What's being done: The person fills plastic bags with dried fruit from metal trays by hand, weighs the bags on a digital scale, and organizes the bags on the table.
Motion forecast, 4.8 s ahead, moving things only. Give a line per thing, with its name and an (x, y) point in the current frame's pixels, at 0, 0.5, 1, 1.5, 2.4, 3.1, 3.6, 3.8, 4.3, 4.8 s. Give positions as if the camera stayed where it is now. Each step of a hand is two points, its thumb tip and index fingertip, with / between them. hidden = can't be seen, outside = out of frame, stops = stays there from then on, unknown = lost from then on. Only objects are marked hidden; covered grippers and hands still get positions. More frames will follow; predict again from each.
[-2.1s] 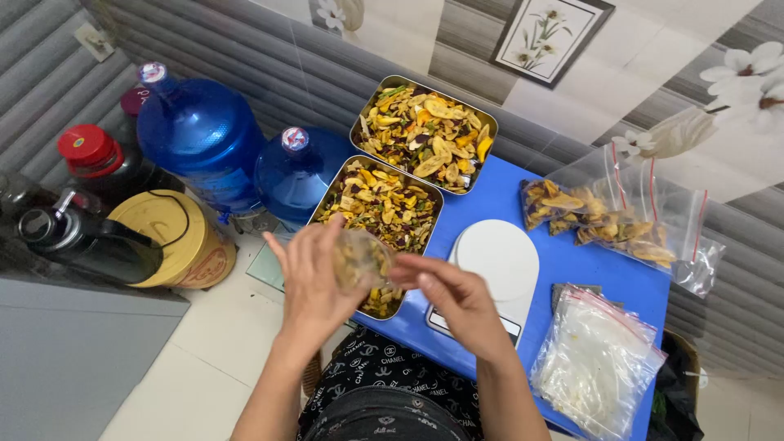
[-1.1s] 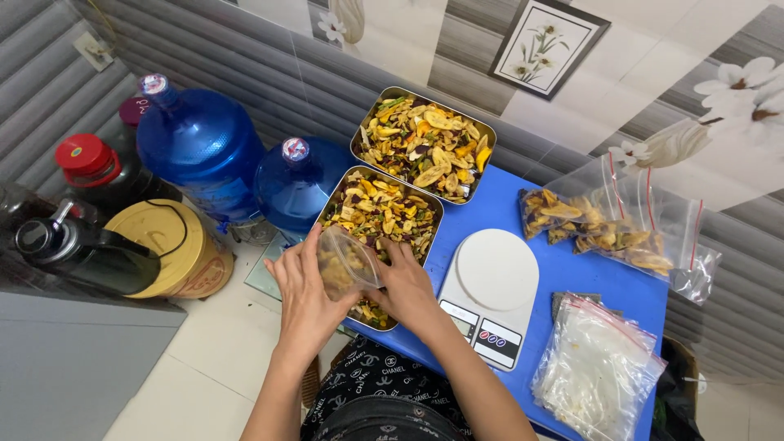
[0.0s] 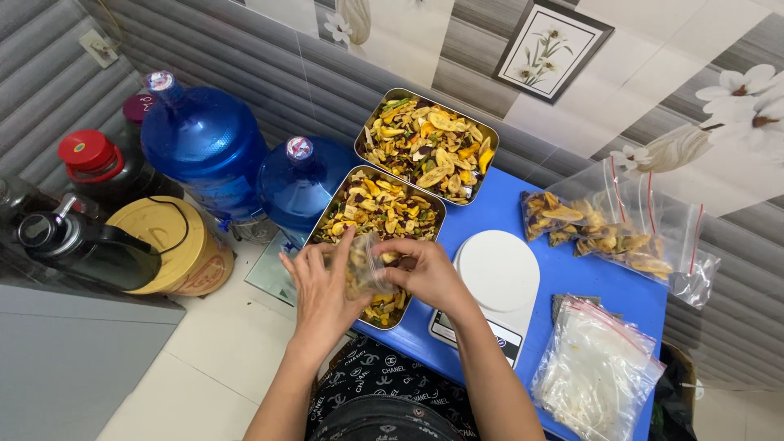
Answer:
clear plastic container: (363, 267) (360, 268) (329, 264) (320, 262) (346, 262) (357, 269) (299, 259) (299, 259) (307, 261) (340, 265)
yellow dried fruit slice: hidden hidden hidden (368, 266) (384, 254) hidden hidden hidden hidden hidden
left hand: (371, 291)/(353, 228) (375, 293)/(350, 228) (368, 294)/(308, 219) (353, 282)/(293, 218) (360, 286)/(327, 221) (370, 290)/(341, 227) (341, 276)/(269, 213) (346, 272)/(272, 213) (350, 277)/(282, 217) (371, 289)/(316, 221)
right hand: (382, 276)/(374, 249) (380, 265)/(367, 244) (388, 313)/(382, 293) (373, 278)/(370, 263) (385, 268)/(388, 246) (391, 257)/(380, 243) (335, 300)/(337, 266) (339, 297)/(338, 267) (370, 282)/(373, 261) (388, 275)/(387, 258)

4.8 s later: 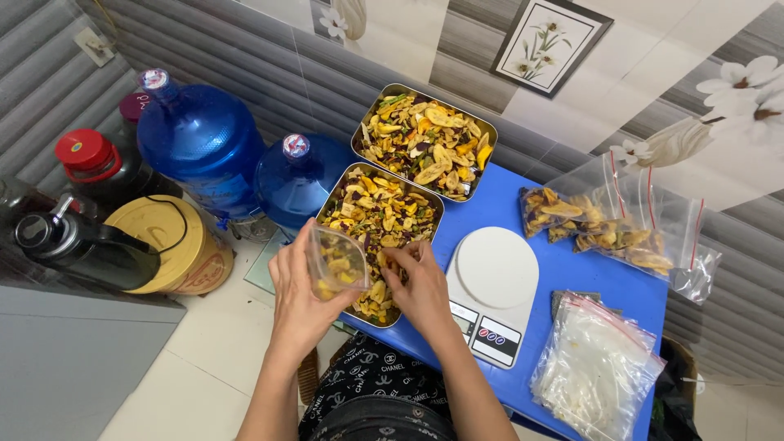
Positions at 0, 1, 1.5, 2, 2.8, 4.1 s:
clear plastic container: (336, 263) (365, 270) (336, 261) (308, 258) (362, 271) (330, 251)
left hand: (366, 287)/(311, 219) (379, 295)/(354, 226) (367, 280)/(314, 215) (354, 275)/(284, 211) (386, 302)/(341, 225) (346, 273)/(309, 217)
right hand: (384, 273)/(383, 255) (390, 271)/(386, 258) (386, 271)/(387, 252) (384, 267)/(386, 258) (393, 278)/(390, 258) (368, 275)/(362, 251)

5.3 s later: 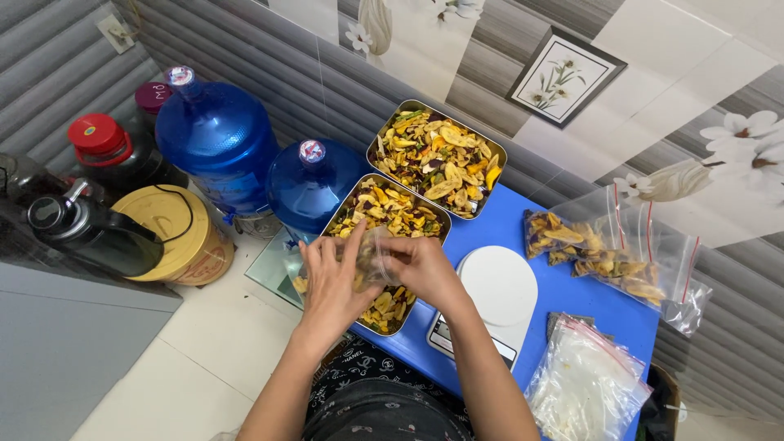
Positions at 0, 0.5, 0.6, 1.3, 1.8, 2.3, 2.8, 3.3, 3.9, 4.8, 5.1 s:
clear plastic container: (370, 260) (372, 255) (363, 254) (334, 247) (349, 249) (355, 250) (364, 250) (377, 248) (381, 254) (333, 246) (334, 248)
left hand: (385, 283)/(364, 221) (378, 282)/(358, 218) (373, 277)/(347, 216) (369, 270)/(314, 207) (375, 280)/(329, 210) (381, 279)/(336, 210) (383, 275)/(342, 210) (393, 269)/(358, 207) (395, 279)/(375, 214) (372, 266)/(314, 202) (372, 267)/(315, 206)
right hand: (383, 265)/(376, 244) (397, 231)/(393, 222) (414, 227)/(411, 219) (408, 254)/(405, 231) (391, 271)/(401, 235) (399, 265)/(397, 244) (401, 249)/(403, 239) (406, 232)/(413, 215) (394, 258)/(385, 243) (416, 255)/(410, 238) (379, 276)/(391, 234)

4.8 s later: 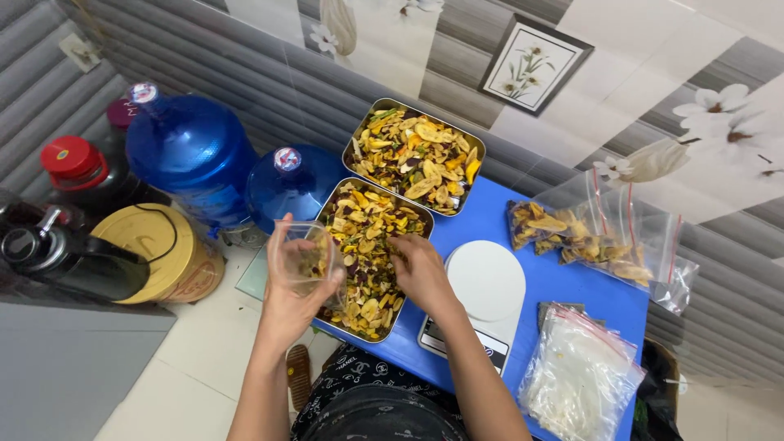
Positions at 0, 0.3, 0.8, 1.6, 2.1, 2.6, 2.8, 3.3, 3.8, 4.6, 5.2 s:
clear plastic container: (306, 256) (307, 257) (309, 257) (323, 259) (356, 259) (358, 261) (355, 262) (301, 251) (301, 254) (321, 260) (332, 259)
left hand: (347, 273)/(284, 213) (347, 274)/(285, 217) (345, 278)/(286, 220) (350, 278)/(298, 216) (376, 277)/(333, 216) (376, 285)/(346, 219) (376, 284)/(344, 218) (344, 269)/(286, 209) (342, 266)/(282, 212) (352, 280)/(303, 221) (360, 278)/(314, 217)
right hand: (396, 257)/(389, 240) (360, 280)/(370, 237) (353, 274)/(356, 248) (373, 264)/(378, 247) (387, 268)/(376, 246) (367, 275)/(355, 258) (367, 271)/(353, 264) (384, 254)/(376, 239) (376, 291)/(370, 258) (376, 286)/(369, 266) (374, 265)/(376, 241)

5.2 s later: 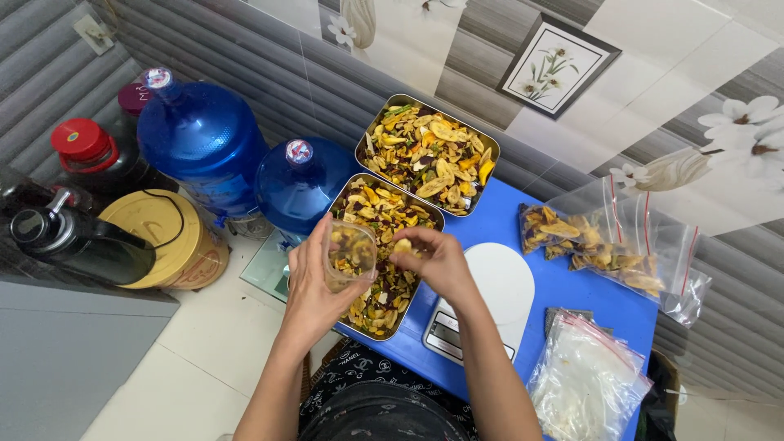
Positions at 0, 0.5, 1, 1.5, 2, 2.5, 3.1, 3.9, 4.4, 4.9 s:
clear plastic container: (349, 256) (370, 258) (370, 262) (368, 260) (323, 253) (332, 257) (341, 260) (352, 260) (373, 261) (376, 265)
pale round dried fruit chip: (402, 247) (384, 251) hidden hidden hidden hidden hidden hidden hidden hidden
left hand: (377, 276)/(331, 214) (397, 281)/(360, 216) (390, 286)/(367, 218) (388, 285)/(353, 218) (358, 276)/(305, 213) (365, 279)/(316, 216) (371, 284)/(325, 219) (379, 285)/(336, 216) (395, 282)/(359, 218) (395, 288)/(369, 221)
right hand: (389, 264)/(391, 239) (376, 267)/(373, 239) (375, 273)/(366, 258) (383, 243)/(371, 230) (399, 306)/(396, 261) (391, 286)/(392, 250) (387, 288)/(380, 262) (396, 257)/(397, 232) (396, 265)/(384, 237) (387, 272)/(374, 254)

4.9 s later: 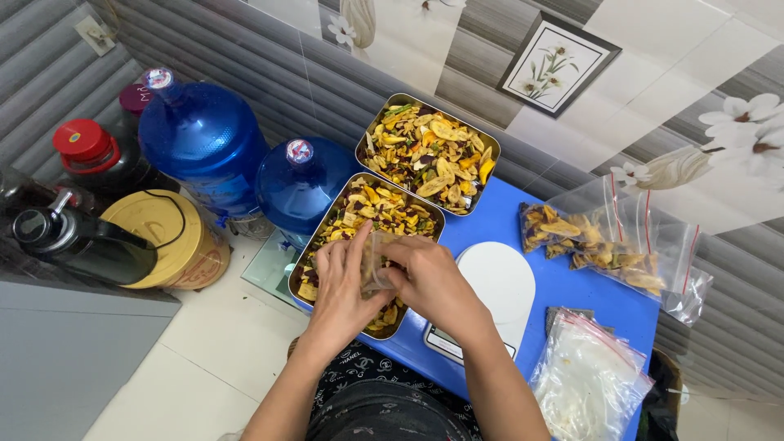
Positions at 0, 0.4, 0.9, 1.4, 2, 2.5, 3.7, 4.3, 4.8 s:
clear plastic container: (376, 265) (375, 264) (373, 263) (325, 257) (336, 260) (342, 261) (370, 268) (354, 262) (349, 262)
left hand: (396, 288)/(370, 221) (395, 288)/(367, 221) (388, 285)/(358, 222) (354, 278)/(308, 218) (362, 283)/(321, 221) (366, 284)/(326, 222) (391, 291)/(363, 224) (374, 284)/(336, 221) (369, 284)/(331, 222)
right hand: (387, 272)/(375, 254) (386, 274)/(370, 259) (394, 255)/(379, 243) (384, 285)/(386, 246) (386, 289)/(379, 261) (391, 280)/(386, 267) (376, 275)/(362, 272) (410, 241)/(400, 230) (410, 261)/(396, 248)

